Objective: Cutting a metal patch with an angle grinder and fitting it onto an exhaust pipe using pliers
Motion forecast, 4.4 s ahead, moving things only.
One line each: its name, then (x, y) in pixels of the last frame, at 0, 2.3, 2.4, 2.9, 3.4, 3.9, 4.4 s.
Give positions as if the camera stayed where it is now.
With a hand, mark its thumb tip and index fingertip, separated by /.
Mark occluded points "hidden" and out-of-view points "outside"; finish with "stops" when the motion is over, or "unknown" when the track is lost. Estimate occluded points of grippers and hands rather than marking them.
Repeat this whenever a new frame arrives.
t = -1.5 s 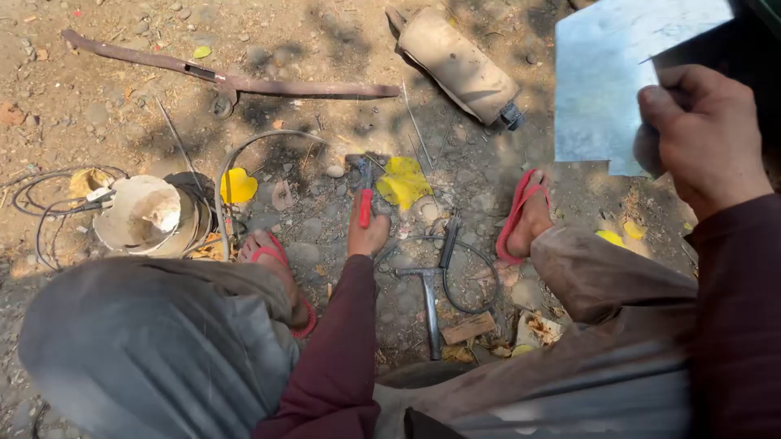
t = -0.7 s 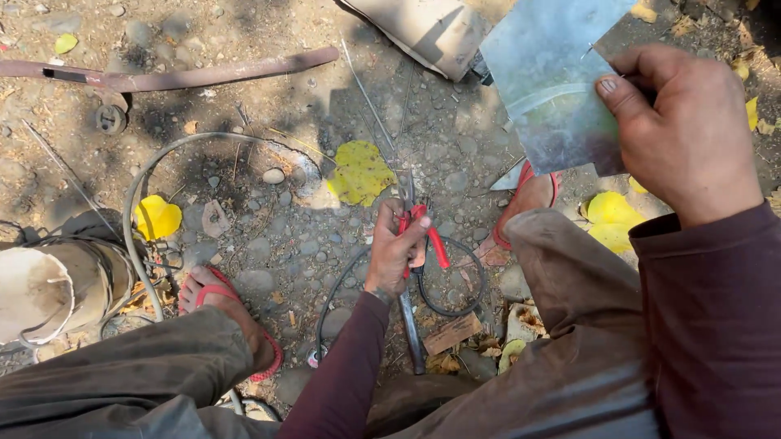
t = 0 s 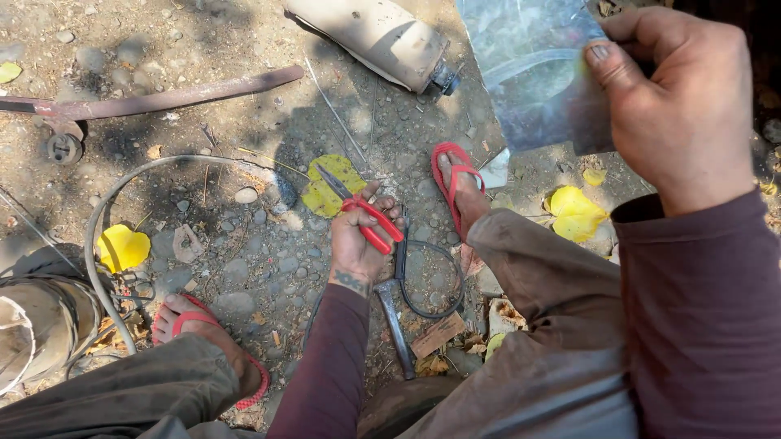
red-handled pliers: (358, 207) outside outside outside outside outside (245, 130)
pointed metal sheet: (537, 67) outside outside outside outside outside (228, 97)
yellow angle grinder: hidden outside outside outside outside outside (371, 102)
left hand: (370, 223)/(375, 183) outside outside outside outside (201, 73)/(102, 124) (261, 132)/(259, 157)

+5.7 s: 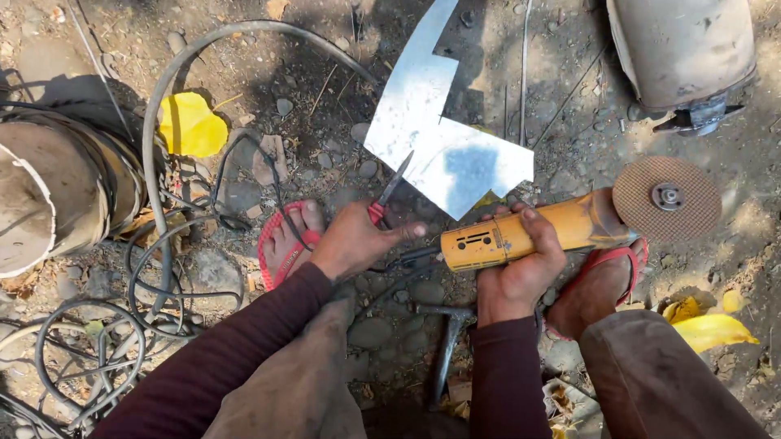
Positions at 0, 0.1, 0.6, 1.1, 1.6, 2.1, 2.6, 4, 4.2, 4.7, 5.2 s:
red-handled pliers: (384, 199) (388, 207) (388, 197) (378, 145) (376, 140) (383, 141) (383, 144) (388, 146) stops
pointed metal sheet: (427, 128) (437, 135) (426, 124) (427, 113) (420, 102) (425, 104) (424, 106) (430, 108) stops
yellow angle grinder: (567, 226) (563, 233) (562, 238) (554, 262) (514, 228) (510, 228) (508, 228) (507, 226) (509, 224) (507, 215) (508, 222)
left hand: (429, 233)/(391, 237) (435, 248)/(395, 239) (428, 243)/(387, 233) (365, 169)/(354, 165) (357, 163)/(351, 166) (358, 164)/(357, 168) (359, 160)/(358, 167) (364, 168)/(364, 171) (365, 168)/(365, 169) (366, 164)/(367, 168) (367, 161)/(367, 169)
right hand: (526, 220)/(532, 212) (529, 220)/(536, 216) (528, 226)/(534, 226) (507, 257)/(542, 249) (493, 243)/(515, 230) (492, 244)/(513, 230) (486, 246)/(506, 234) (487, 245)/(509, 233) (488, 241)/(509, 229) (487, 236)/(508, 222) (485, 240)/(507, 229)

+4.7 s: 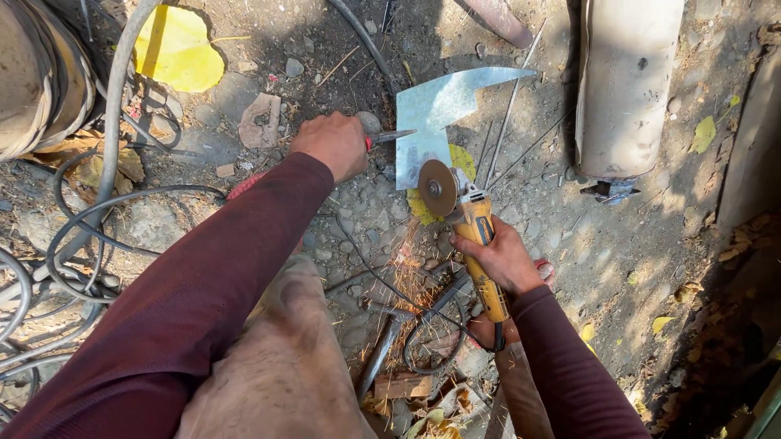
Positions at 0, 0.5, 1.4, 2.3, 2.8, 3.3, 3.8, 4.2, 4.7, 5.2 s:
yellow angle grinder: (473, 229) (472, 235) (478, 230) (477, 227) (477, 226) (473, 224) (475, 221) (475, 228) (478, 211) (476, 220)
right hand: (452, 243)/(467, 234) (449, 246)/(464, 240) (464, 248)/(472, 238) (461, 247)/(474, 232) (455, 240)/(471, 233) (450, 240)/(468, 234) (450, 234)/(467, 228) (452, 240)/(469, 234) (451, 227)/(472, 217) (451, 235)/(468, 228)

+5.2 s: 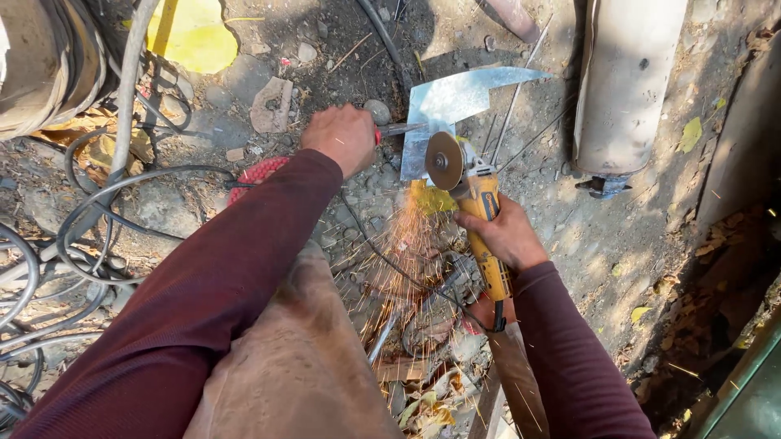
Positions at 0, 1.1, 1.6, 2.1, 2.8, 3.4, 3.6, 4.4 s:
yellow angle grinder: (481, 205) (480, 189) (475, 205) (475, 201) (488, 179) (481, 187) (478, 187) (481, 179)
right hand: (455, 219)/(472, 213) (459, 202)/(475, 197) (451, 217)/(468, 211) (449, 214)/(468, 207) (457, 189)/(489, 178) (452, 199)/(472, 193) (451, 202)/(470, 196) (453, 194)/(473, 184)

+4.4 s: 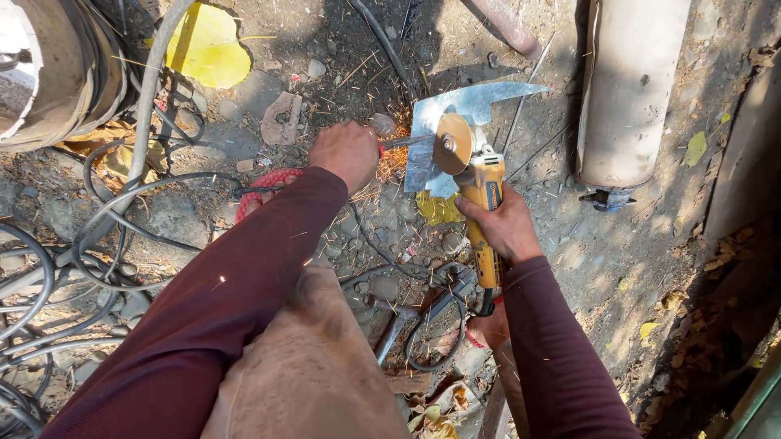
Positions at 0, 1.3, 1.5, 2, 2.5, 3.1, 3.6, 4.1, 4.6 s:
red-handled pliers: (394, 144) (393, 141) (391, 142) (391, 139) (392, 139) (390, 140) (387, 142) (388, 139) (379, 126)
pointed metal sheet: (439, 115) (431, 126) (431, 126) (429, 119) (430, 119) (428, 121) (425, 121) (451, 101) (451, 101)
rectangular metal patch: hidden hidden hidden hidden hidden hidden hidden (413, 142) (414, 108)
yellow angle grinder: (482, 193) (484, 176) (487, 159) (484, 171) (483, 174) (484, 170) (476, 173) (476, 163) (580, 281)
right hand: (455, 207)/(475, 198) (454, 186)/(475, 183) (465, 174)/(481, 161) (451, 183)/(487, 169) (451, 188)/(489, 174) (451, 186)/(487, 169) (451, 187)/(479, 175) (450, 179)/(470, 174) (572, 266)/(551, 275)

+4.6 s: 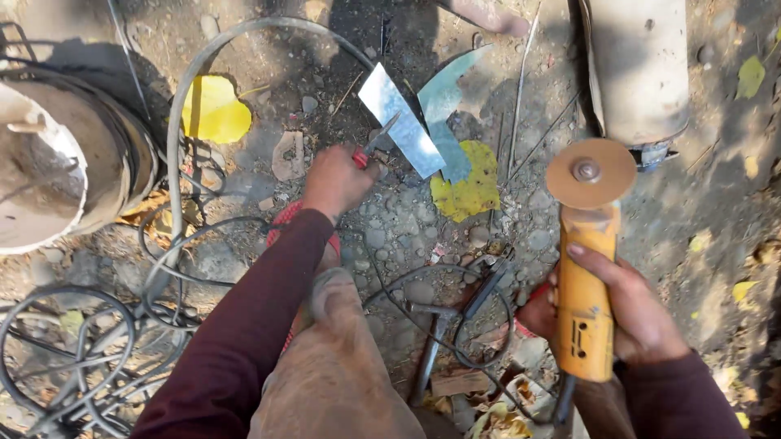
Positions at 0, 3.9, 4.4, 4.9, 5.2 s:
red-handled pliers: (371, 145) (406, 3) outside outside (437, 44)
rectangular metal patch: (402, 122) outside outside outside (479, 22)
yellow angle grinder: (588, 268) hidden hidden (710, 290) (748, 296)
left hand: (371, 170)/(358, 178) (390, 40)/(375, 27) (388, 30)/(377, 25) (391, 32)/(378, 28) (436, 74)/(408, 88)

